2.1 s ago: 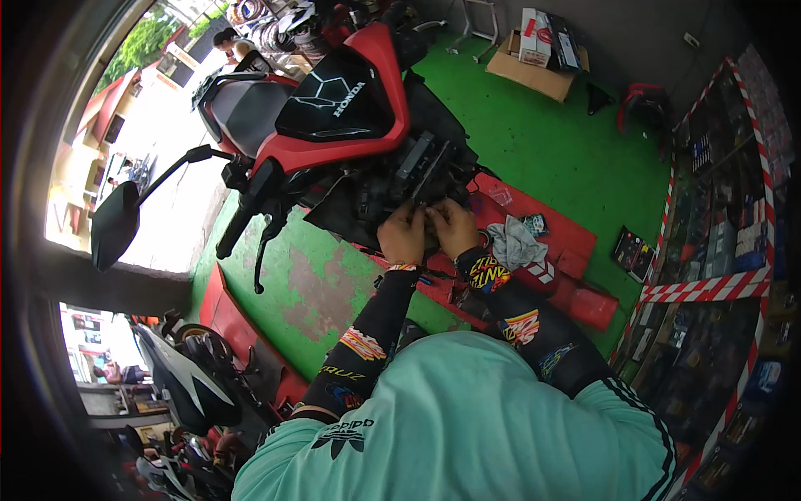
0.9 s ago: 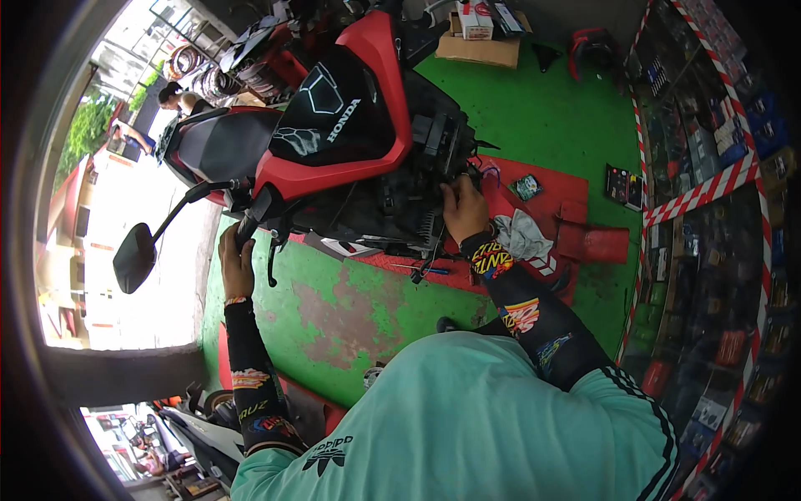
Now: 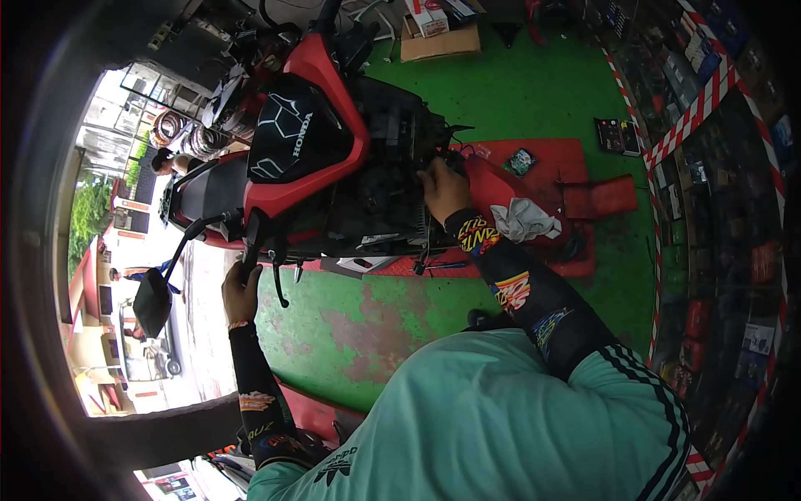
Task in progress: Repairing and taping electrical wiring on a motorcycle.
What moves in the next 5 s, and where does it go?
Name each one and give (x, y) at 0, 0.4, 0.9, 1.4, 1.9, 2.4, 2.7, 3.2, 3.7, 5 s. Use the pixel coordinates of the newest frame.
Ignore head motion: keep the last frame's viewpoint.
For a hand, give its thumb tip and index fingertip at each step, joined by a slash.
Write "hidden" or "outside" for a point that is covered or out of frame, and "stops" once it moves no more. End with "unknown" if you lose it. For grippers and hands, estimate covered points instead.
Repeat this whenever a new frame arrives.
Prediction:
red and black scooter handlebar assembly: (295, 140) (294, 126) (306, 105) (307, 103) (299, 119) (284, 150) (286, 118) hidden hidden hidden
left hand: (256, 269)/(249, 267) (276, 311)/(243, 274) (332, 295)/(309, 244) (310, 300)/(293, 271) (291, 319)/(270, 298) (257, 329)/(241, 307) (253, 332)/(237, 310) (486, 281)/(485, 282) (483, 249)/(476, 248) (486, 256)/(486, 259)
right hand: (420, 173)/(431, 174) (419, 170)/(429, 171) (417, 175)/(427, 176) (421, 180)/(425, 180) (429, 183)/(431, 177) (571, 220)/(566, 220) (623, 318)/(616, 322) (540, 292)/(536, 292) (536, 297)/(536, 293) (559, 188)/(572, 163)

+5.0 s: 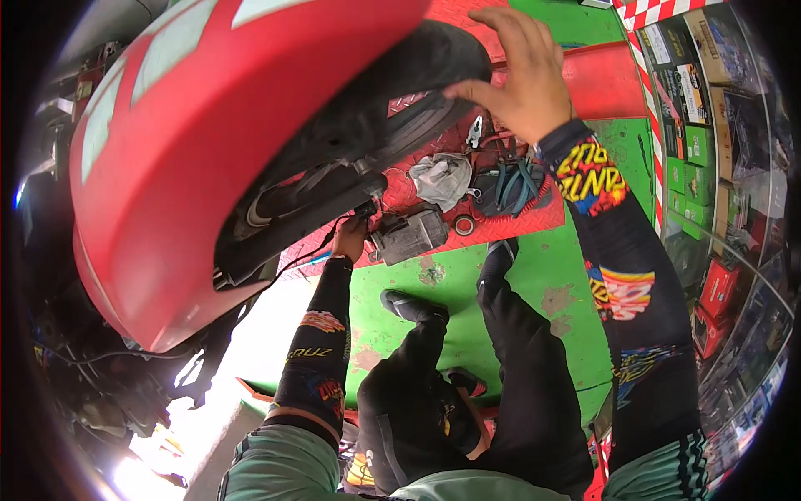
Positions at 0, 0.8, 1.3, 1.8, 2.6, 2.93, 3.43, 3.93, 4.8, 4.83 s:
thin black cable tie: (355, 225) (337, 303) (452, 448) hidden hidden hidden hidden (47, 315) (58, 320) (58, 320)
left hand: (361, 223)/(364, 225) (334, 327)/(341, 327) (433, 481)/(447, 460) outside unknown
right hand: (450, 89)/(475, 12) (424, 124)/(459, 86) (479, 454)/(463, 408) unknown

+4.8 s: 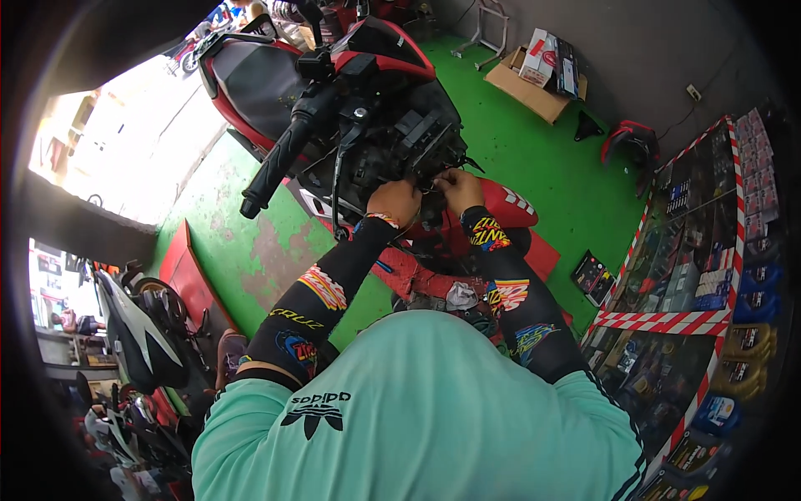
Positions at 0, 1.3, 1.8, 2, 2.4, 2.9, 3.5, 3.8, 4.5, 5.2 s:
left hand: (418, 193)/(410, 189) (399, 202)/(394, 202) (421, 211)/(419, 207) (424, 207)/(420, 202) (429, 201)/(418, 194) (428, 199)/(427, 194) (426, 196)/(422, 184) (427, 198)/(422, 180) (426, 204)/(424, 200) (415, 200)/(416, 198)
right hand: (436, 181)/(437, 178) (440, 199)/(440, 190) (426, 197)/(421, 191) (437, 195)/(434, 189) (445, 181)/(443, 177) (446, 188)/(446, 183) (441, 192)/(447, 189) (443, 191)/(447, 188) (444, 190)/(442, 186) (441, 199)/(436, 188)

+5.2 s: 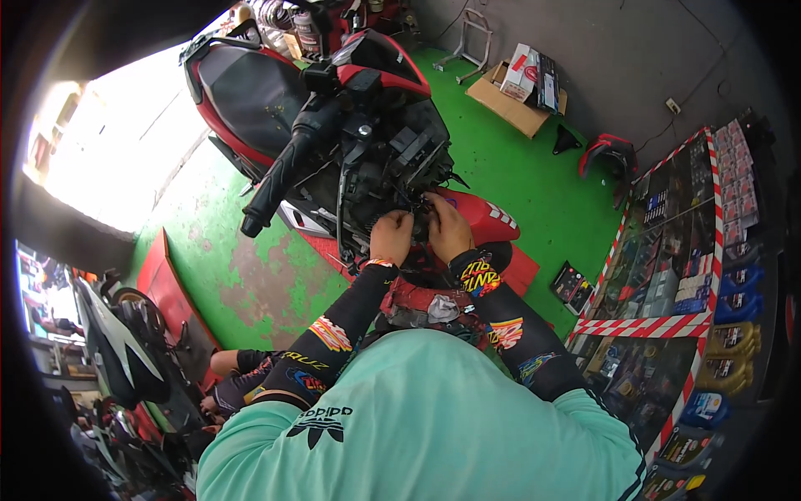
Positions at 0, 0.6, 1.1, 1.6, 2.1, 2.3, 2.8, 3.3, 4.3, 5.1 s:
left hand: (406, 215)/(406, 212) (406, 201)/(396, 200) (407, 202)/(394, 202) (406, 205)/(396, 203) (417, 205)/(410, 205) (416, 202)/(409, 196) (413, 198)/(414, 200) (411, 210)/(407, 201) (412, 206)/(415, 209) (421, 212)/(422, 208)
right hand: (433, 214)/(428, 204) (415, 211)/(422, 211) (438, 208)/(445, 197) (428, 204)/(429, 198) (428, 205)/(428, 198) (427, 204)/(426, 198) (423, 197)/(424, 194) (424, 199)/(428, 196) (423, 196)/(423, 195) (432, 193)/(433, 200)

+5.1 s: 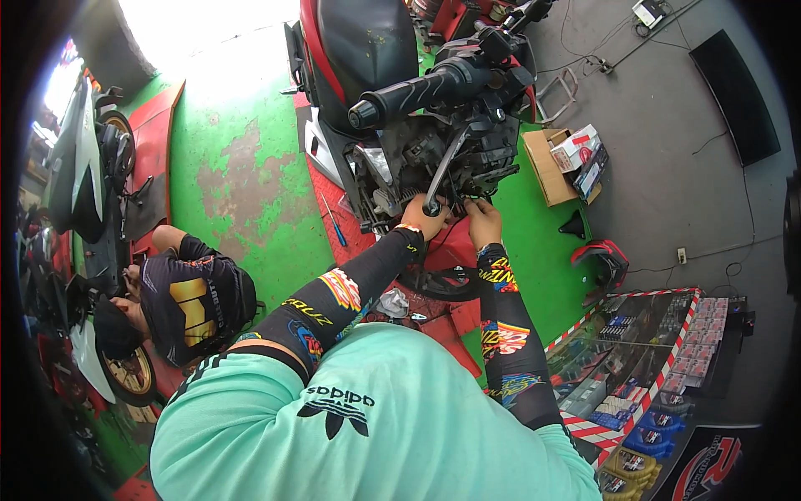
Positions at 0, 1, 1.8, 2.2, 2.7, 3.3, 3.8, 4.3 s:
left hand: (447, 209)/(447, 206) (463, 205)/(448, 187) (455, 200)/(446, 192) (447, 197)/(441, 193) (447, 195)/(440, 195) (452, 191)/(447, 188) (452, 188)/(446, 186) (440, 194)/(440, 189)
right hand: (469, 198)/(464, 205) (467, 201)/(460, 195) (462, 197)/(457, 200) (467, 194)/(463, 204) (471, 201)/(470, 203) (462, 210)/(471, 197) (462, 219)/(468, 208) (456, 206)/(457, 206)

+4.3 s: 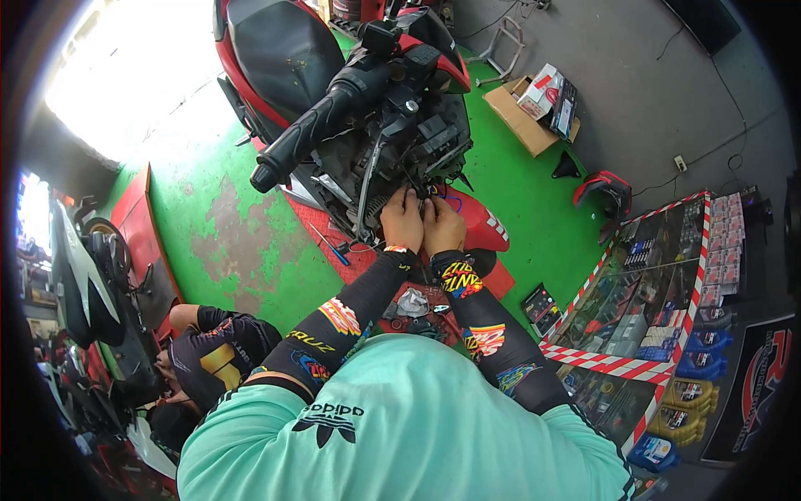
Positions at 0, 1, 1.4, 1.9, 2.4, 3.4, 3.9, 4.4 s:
left hand: (411, 193)/(410, 188) (416, 198)/(411, 196) (415, 199)/(409, 196) (411, 205)/(407, 196) (409, 217)/(419, 205) stops
right hand: (429, 201)/(432, 199) (429, 192)/(428, 193) (427, 195)/(429, 194) (427, 205)/(435, 200) (432, 209)/(435, 208) (438, 221)/(436, 212) stops

